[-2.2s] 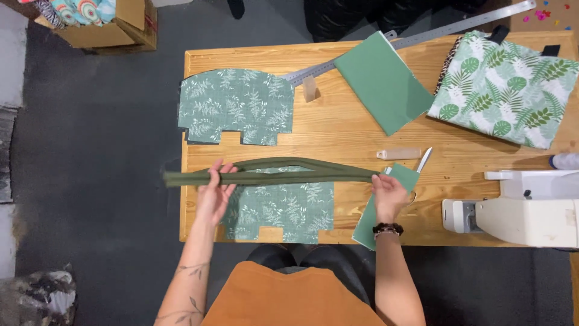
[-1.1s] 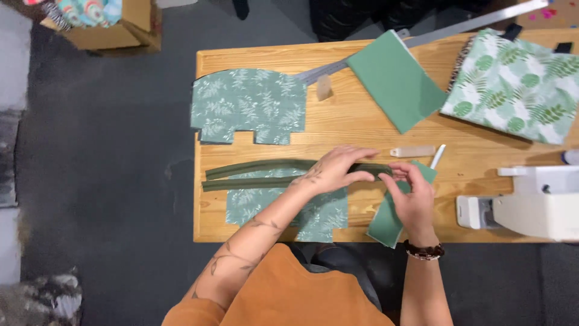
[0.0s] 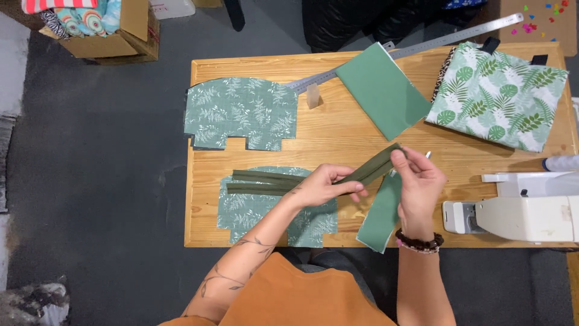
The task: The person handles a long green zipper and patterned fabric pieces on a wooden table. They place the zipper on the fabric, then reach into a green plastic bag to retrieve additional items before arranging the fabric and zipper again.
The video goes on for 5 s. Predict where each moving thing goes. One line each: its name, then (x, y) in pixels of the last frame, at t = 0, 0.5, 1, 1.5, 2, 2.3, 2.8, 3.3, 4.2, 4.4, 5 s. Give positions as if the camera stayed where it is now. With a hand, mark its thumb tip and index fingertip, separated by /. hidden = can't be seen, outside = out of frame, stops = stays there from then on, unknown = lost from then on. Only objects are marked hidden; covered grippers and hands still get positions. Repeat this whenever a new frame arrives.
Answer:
long olive green zipper: (351, 181) (332, 177) (341, 170) (342, 166) (322, 164) (321, 164) (282, 169) (279, 173) (286, 162) (285, 163) (291, 168)
long olive green zipper: (348, 177) (331, 174) (339, 168) (341, 165) (320, 164) (320, 163) (281, 168) (279, 171) (286, 161) (284, 163) (289, 168)
left hand: (366, 188)/(371, 185) (291, 200)/(293, 205) (247, 199)/(250, 199) (226, 180)/(228, 172) (207, 160)/(204, 155) (207, 161)/(205, 156) (160, 179)/(160, 183) (159, 178)/(162, 181) (147, 167)/(147, 167) (146, 163)/(139, 168) (164, 158)/(153, 154)
right hand: (394, 151)/(402, 145) (417, 137)/(428, 134) (442, 139)/(449, 138) (461, 149)/(469, 148) (431, 170)/(431, 177) (430, 168)/(431, 174) (394, 163)/(409, 157) (373, 170)/(402, 169) (421, 158)/(430, 167) (424, 167)/(431, 174) (408, 180)/(411, 183)

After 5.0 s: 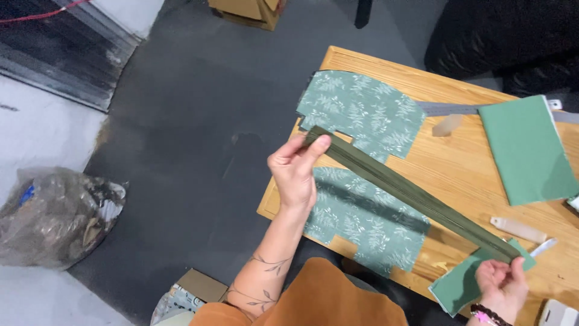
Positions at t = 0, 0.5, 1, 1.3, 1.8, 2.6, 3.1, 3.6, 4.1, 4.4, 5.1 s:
long olive green zipper: (407, 193) (406, 195) (414, 176) (417, 166) (419, 161) stops
long olive green zipper: (407, 193) (406, 195) (415, 176) (417, 168) (386, 178) (382, 169) (381, 181) (382, 181) (381, 180) (382, 180) (410, 184)
left hand: (327, 141)/(318, 132) (307, 141)/(297, 135) (320, 129)/(309, 125) (327, 118)/(316, 116) (292, 154)/(286, 151) (296, 174)/(294, 169) (296, 176)/(292, 171) (295, 176)/(292, 171) (296, 179)/(292, 171) (296, 179)/(292, 171) (337, 170)/(328, 150)
right hand: (521, 259)/(522, 263) (520, 254)/(525, 264) (537, 223)/(542, 227) (532, 212)/(539, 216) (475, 238)/(480, 237) (439, 247)/(440, 245) (449, 254)/(450, 254) (449, 255)/(449, 255) (443, 255)/(446, 253) (443, 254)/(447, 252) (492, 236)/(491, 229)

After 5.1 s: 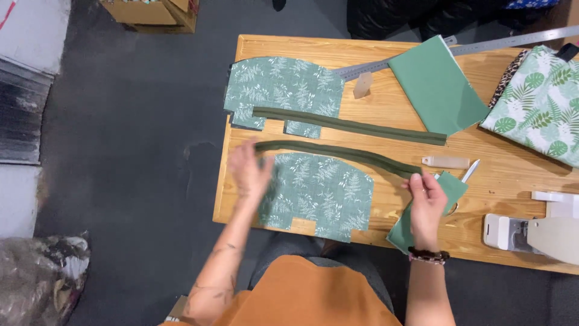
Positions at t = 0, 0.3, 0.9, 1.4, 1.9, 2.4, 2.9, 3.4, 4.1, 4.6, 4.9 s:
long olive green zipper: (339, 151) (329, 152) (338, 156) (339, 168) (328, 198) (321, 173) (305, 193) (316, 174) (315, 174) (318, 161) (320, 162)
narrow olive green zipper half: hidden hidden hidden (318, 154) (423, 157) (429, 146) (457, 136) stops
left hand: (271, 159)/(255, 142) (370, 175)/(370, 172) (330, 147)/(330, 145) (206, 167)/(215, 168) (368, 187)/(347, 186) (304, 188)/(303, 185) (336, 196)/(338, 194) (284, 174)/(285, 171) (278, 178)/(278, 175) (311, 187)/(312, 171) (315, 188)/(315, 165)
right hand: (416, 176)/(415, 170) (367, 182)/(370, 173) (408, 168)/(409, 168) (507, 172)/(506, 171) (366, 190)/(358, 174) (440, 148)/(441, 146) (362, 180)/(361, 167) (349, 175)/(351, 178) (346, 182)/(350, 176) (322, 164)/(322, 160) (325, 162)/(325, 163)

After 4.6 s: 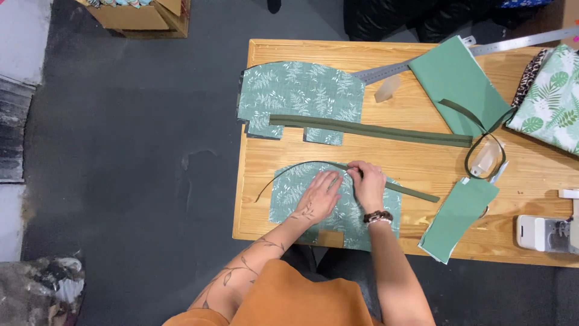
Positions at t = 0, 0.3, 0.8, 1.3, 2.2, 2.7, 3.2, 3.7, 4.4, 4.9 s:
long olive green zipper: (342, 167) (344, 168) (342, 165) (341, 165) (339, 166) (339, 168) (286, 159) stops
camouflage fabric piece with pale gray back: hidden hidden hidden hidden hidden hidden (242, 126) (250, 119) (231, 105) (284, 141)
left hand: (341, 195)/(341, 179) (345, 196)/(344, 173) (343, 195)/(338, 166) (343, 190)/(337, 164) (341, 194)/(336, 166) (284, 171)/(279, 159) (240, 116)/(233, 113) (255, 109)/(245, 111) (196, 99)/(198, 96) (330, 179)/(337, 168)
right hand: (348, 171)/(348, 166) (350, 168)/(350, 169) (350, 165)/(358, 167) (360, 165)/(366, 166) (409, 191)/(416, 192) (368, 177)/(368, 175) (290, 155)/(288, 153) (255, 135)/(250, 112) (260, 123)/(263, 99) (331, 166)/(332, 155)

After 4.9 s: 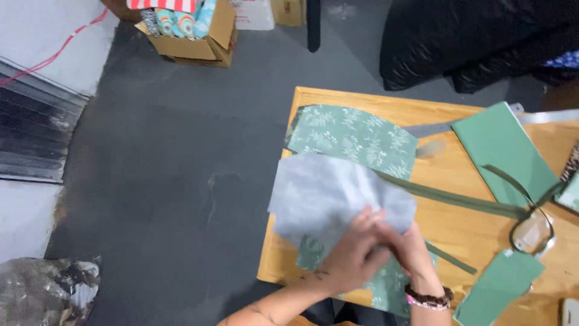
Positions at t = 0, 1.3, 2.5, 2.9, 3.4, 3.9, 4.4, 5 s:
camouflage fabric piece with pale gray back: (337, 197) (365, 256) stops
left hand: (388, 249)/(394, 236) (320, 256)/(320, 238) (307, 246)/(311, 230) (301, 254)/(300, 236) stops
right hand: (379, 225)/(378, 213) (421, 256)/(431, 253) (431, 269)/(438, 264) (430, 269)/(439, 265) (430, 269)/(439, 265) (427, 278)/(442, 274) stops

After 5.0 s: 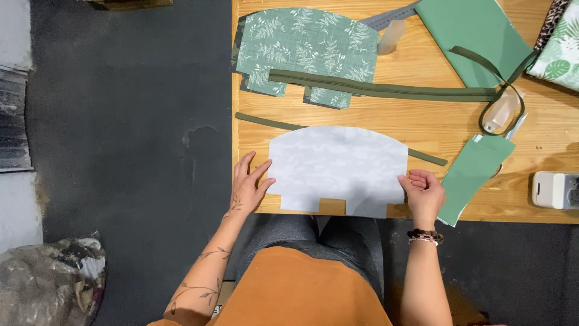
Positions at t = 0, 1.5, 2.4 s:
left hand: (274, 180)/(271, 162) (275, 180)/(271, 162) (296, 172)/(289, 159)

